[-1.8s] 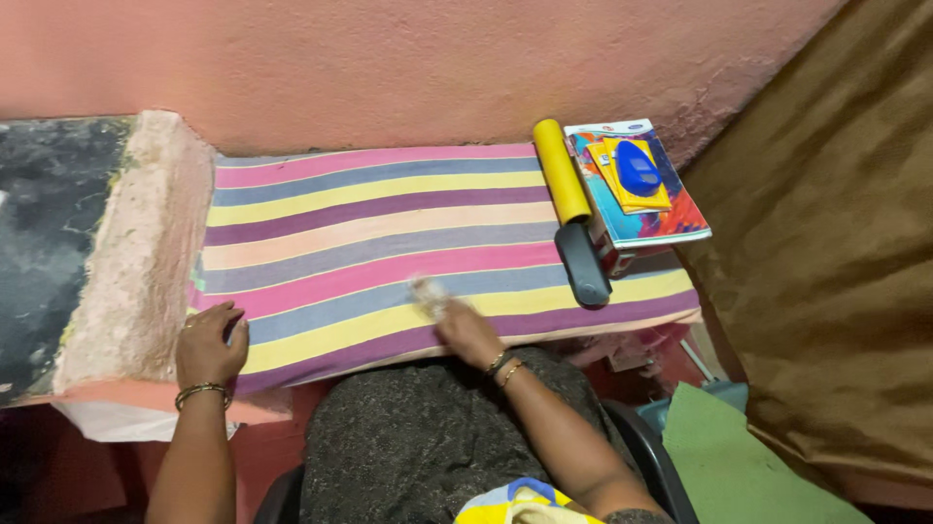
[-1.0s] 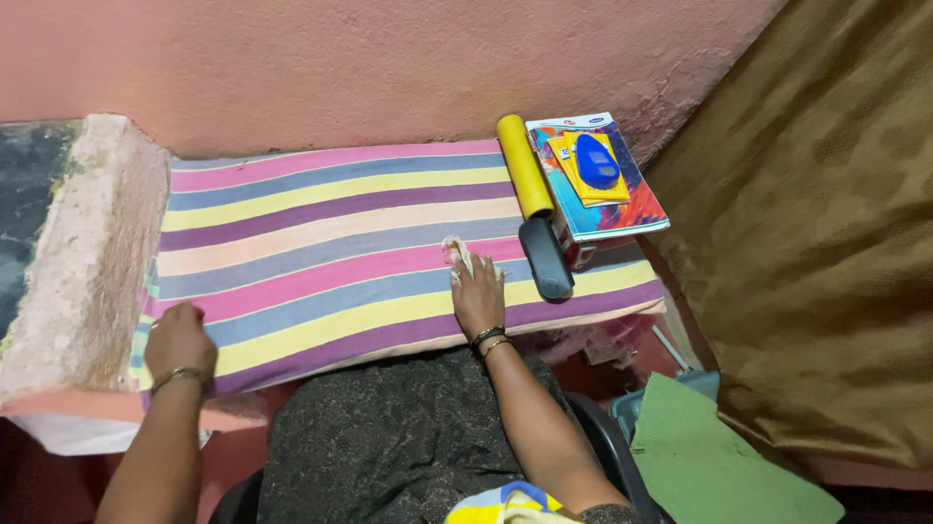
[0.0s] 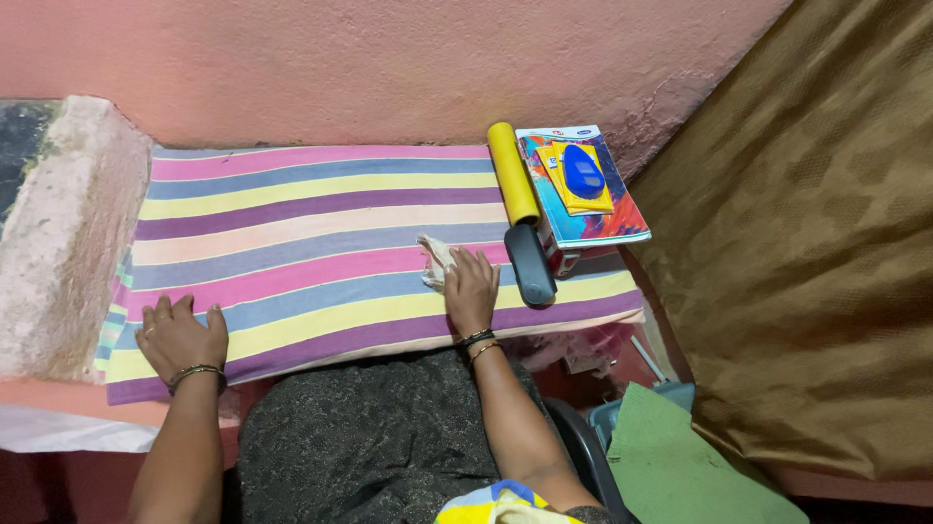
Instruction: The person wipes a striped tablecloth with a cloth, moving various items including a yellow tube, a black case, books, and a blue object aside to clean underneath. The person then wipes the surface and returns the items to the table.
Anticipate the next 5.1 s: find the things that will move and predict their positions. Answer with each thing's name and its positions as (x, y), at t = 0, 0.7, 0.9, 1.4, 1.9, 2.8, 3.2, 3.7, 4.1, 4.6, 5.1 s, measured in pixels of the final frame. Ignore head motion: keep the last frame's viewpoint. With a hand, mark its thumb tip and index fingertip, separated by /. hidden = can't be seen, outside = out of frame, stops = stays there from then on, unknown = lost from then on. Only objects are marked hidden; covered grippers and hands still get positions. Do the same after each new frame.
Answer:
crumpled white wiping cloth: (437, 262) (451, 269) (451, 269) (451, 269) (451, 269) (311, 275) (320, 258) (323, 240) (395, 234) (445, 240) (445, 240)
blue teardrop-shaped plastic object: (582, 170) (582, 170) (576, 163) (472, 177) (329, 298) stops
yellow packet: (586, 198) (586, 198) (586, 198) (586, 198) (586, 198) (586, 198) (586, 198) (586, 198) (586, 198) (586, 198) (569, 171)
left hand: (214, 309)/(184, 296) (210, 309)/(186, 299) (209, 309)/(185, 297) (211, 313)/(185, 301) (208, 316)/(185, 308) (208, 319)/(184, 309) (210, 320)/(186, 310) (208, 322)/(185, 311) (207, 322)/(187, 311) stops
right hand: (452, 269)/(454, 249) (535, 203)/(548, 184) (558, 181)/(589, 159) (464, 204)/(496, 177) (361, 295)/(374, 265) (306, 304)/(314, 265) (315, 277)/(321, 243) (336, 250)/(329, 230) (414, 226)/(406, 210) (479, 204)/(487, 185) (560, 206)/(584, 182)

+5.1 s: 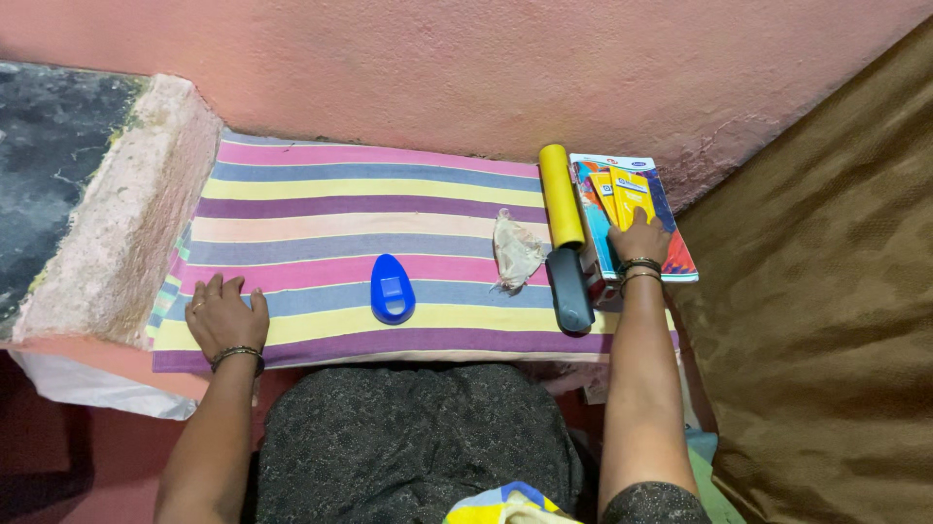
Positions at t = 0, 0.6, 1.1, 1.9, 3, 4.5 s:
yellow packet: (633, 198) (621, 160) (435, 242) (458, 255) (467, 268) (467, 268)
yellow packet: (605, 196) (614, 163) (423, 245) (446, 288) (465, 309) (465, 309)
white packet: hidden hidden (431, 310) (448, 324) stops
notebook with colorful portrait cover: (634, 218) (634, 218) (634, 218) (634, 218) (634, 214) (300, 271)
left hand: (255, 293)/(237, 280) (259, 294)/(240, 280) (256, 293)/(237, 279) (257, 292)/(238, 279) (260, 292)/(241, 279) (293, 298)/(310, 281)
right hand: (613, 231)/(640, 210) (613, 194)/(634, 178) (448, 272)/(456, 245) (473, 286)/(480, 270) (607, 267)/(637, 259) (414, 340)/(414, 298)

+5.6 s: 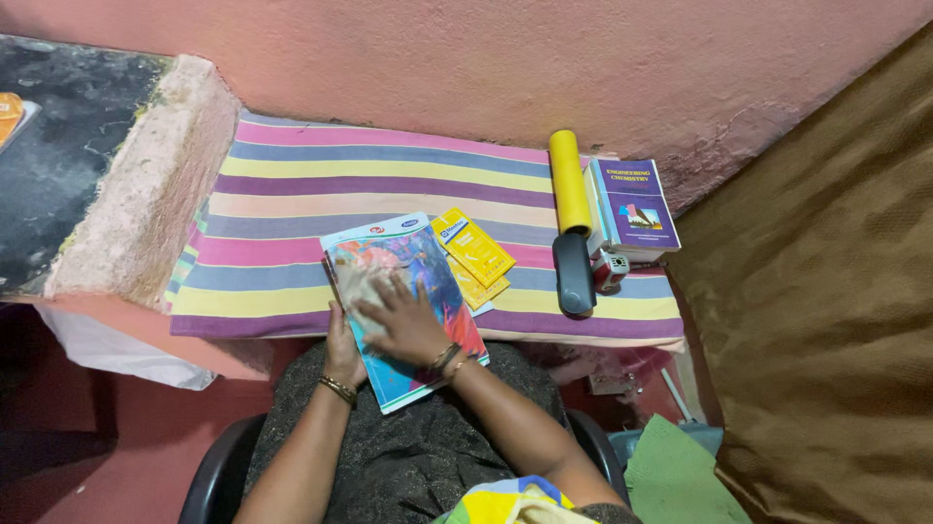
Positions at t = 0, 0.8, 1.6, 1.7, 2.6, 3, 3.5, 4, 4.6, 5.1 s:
crumpled white wiping cloth: (364, 281) (408, 238) (377, 333) (410, 312) (513, 284) (511, 284) (511, 282) (512, 279) (510, 282) (497, 285)
notebook with colorful portrait cover: (404, 309) (393, 304) (406, 291) (405, 299) (297, 221) (283, 241) (286, 242) (300, 231) (301, 231) (291, 230)
left hand: (330, 304)/(356, 296) (358, 305)/(358, 285) (336, 305)/(368, 290) (338, 304)/(367, 285) (256, 219)/(251, 191) (236, 240)/(213, 210) (243, 244)/(217, 219) (334, 243)/(300, 206) (361, 262)/(332, 225) (396, 304)/(386, 282)
right hand: (365, 342)/(357, 301) (388, 271)/(404, 240) (388, 367)/(378, 336) (415, 338)/(407, 315) (522, 299)/(515, 285) (520, 299)/(514, 285) (519, 301)/(512, 287) (518, 300)/(512, 286) (514, 300)/(509, 288) (509, 295)/(502, 284)

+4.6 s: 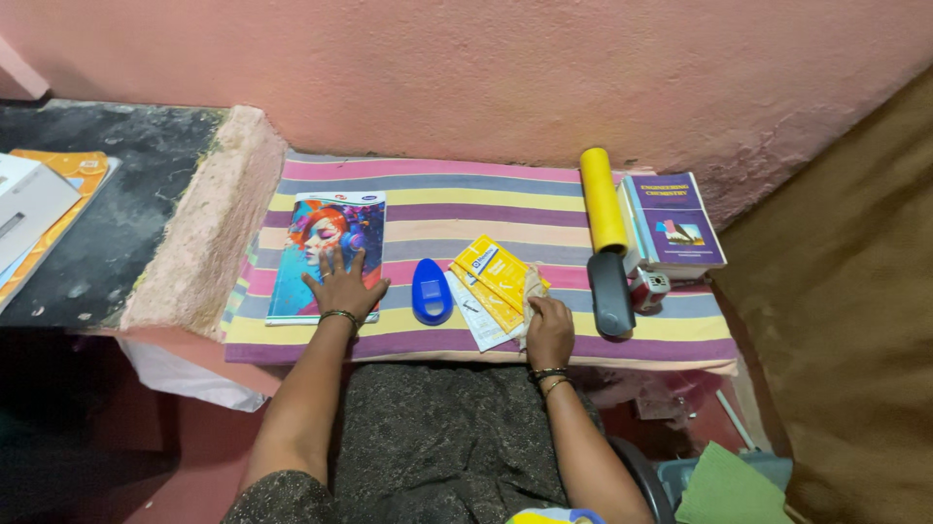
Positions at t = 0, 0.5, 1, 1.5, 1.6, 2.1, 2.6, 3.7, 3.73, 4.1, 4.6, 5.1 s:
crumpled white wiping cloth: (534, 294) (520, 297) (613, 240) (693, 266) (698, 265) (660, 231) (464, 316) (470, 303) (471, 303) (459, 302) (440, 308) (421, 348)
purple Engineering Chemistry book: (674, 220) (674, 220) (674, 220) (662, 224) (663, 222) (607, 202) (372, 308) (463, 378) (461, 378) (421, 339) (308, 310) (337, 306)
left hand: (388, 283)/(358, 249) (422, 322)/(412, 301) (424, 338)/(422, 326) (426, 340)/(427, 329) (427, 339)/(428, 327) (429, 337)/(429, 323) (331, 316)/(353, 298) (447, 373)/(455, 347) (446, 371)/(456, 347) (381, 339)/(406, 325) (256, 350)/(284, 298) (303, 349)/(320, 304)
right hand: (539, 312)/(533, 300) (533, 308)/(526, 297) (634, 242)/(627, 229) (689, 250)/(704, 249) (694, 248)/(704, 244) (651, 220)/(666, 205) (465, 309)/(464, 290) (473, 294)/(475, 287) (477, 293)/(477, 286) (459, 304)/(457, 294) (458, 305)/(445, 308) (412, 343)/(400, 326)

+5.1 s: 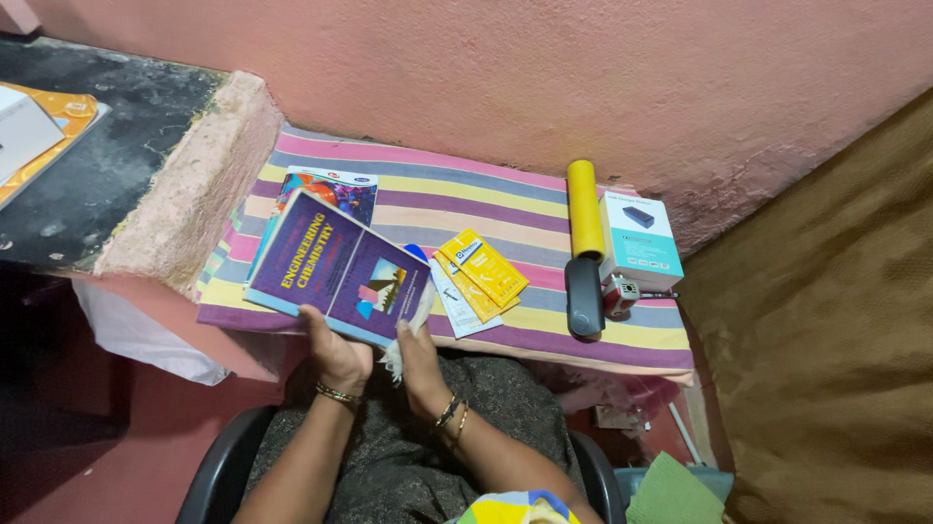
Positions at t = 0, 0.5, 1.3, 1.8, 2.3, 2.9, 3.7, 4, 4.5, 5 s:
crumpled white wiping cloth: (411, 327) (423, 326) (451, 296) (509, 295) (509, 296) (509, 294) (511, 292) stops
purple Engineering Chemistry book: (340, 272) (313, 283) (431, 383) (328, 267) (326, 252) (324, 259) (331, 233) stops
left hand: (301, 311)/(319, 272) (247, 305)/(285, 267) (436, 370)/(442, 348) (299, 238)/(310, 234) (296, 231)/(300, 220) (298, 267)/(273, 235) (294, 241)/(291, 216) (302, 236)/(293, 214) (363, 262)/(320, 216) (363, 263)/(320, 218)
right hand: (404, 321)/(393, 305) (440, 313)/(419, 311) (470, 292)/(466, 294) (521, 291)/(522, 296) (518, 290)/(521, 301) (516, 290)/(519, 295) (519, 288)/(521, 294) (525, 288)/(524, 295) stops

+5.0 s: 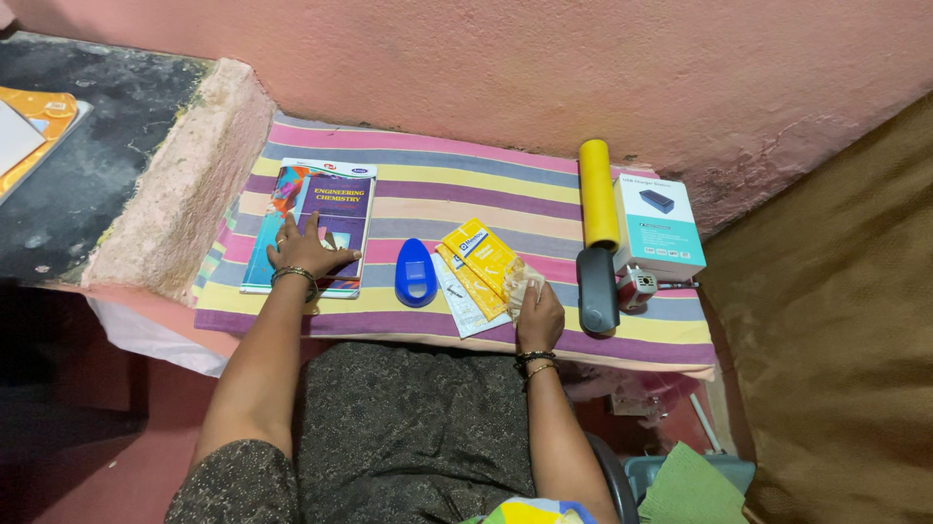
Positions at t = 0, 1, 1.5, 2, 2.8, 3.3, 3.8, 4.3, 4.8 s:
crumpled white wiping cloth: (522, 285) (527, 284) (536, 275) (492, 264) (375, 300) (464, 280) (546, 265) (468, 270) (504, 253)
yellow packet: (487, 255) (487, 255) (487, 255) (487, 255) (487, 255) (487, 255) (487, 255) (458, 253) (489, 236)
yellow packet: (474, 287) (474, 287) (474, 287) (465, 285) (418, 276) (458, 359) (402, 304) (373, 238) (368, 251)
left hand: (360, 259)/(313, 212) (424, 263)/(406, 232) (480, 331)/(484, 315) (476, 330)/(478, 310) (335, 291)/(376, 260) (468, 359)/(451, 301) (393, 318)/(361, 269) (366, 242)/(333, 201) (385, 266)/(341, 236)
right hand: (532, 281)/(532, 288) (536, 280)/(536, 285) (542, 286)/(542, 275) (480, 283)/(517, 251) (379, 334)/(398, 283) (471, 282)/(470, 272) (552, 273)/(561, 264) (456, 291)/(480, 254) (497, 273)/(515, 250)

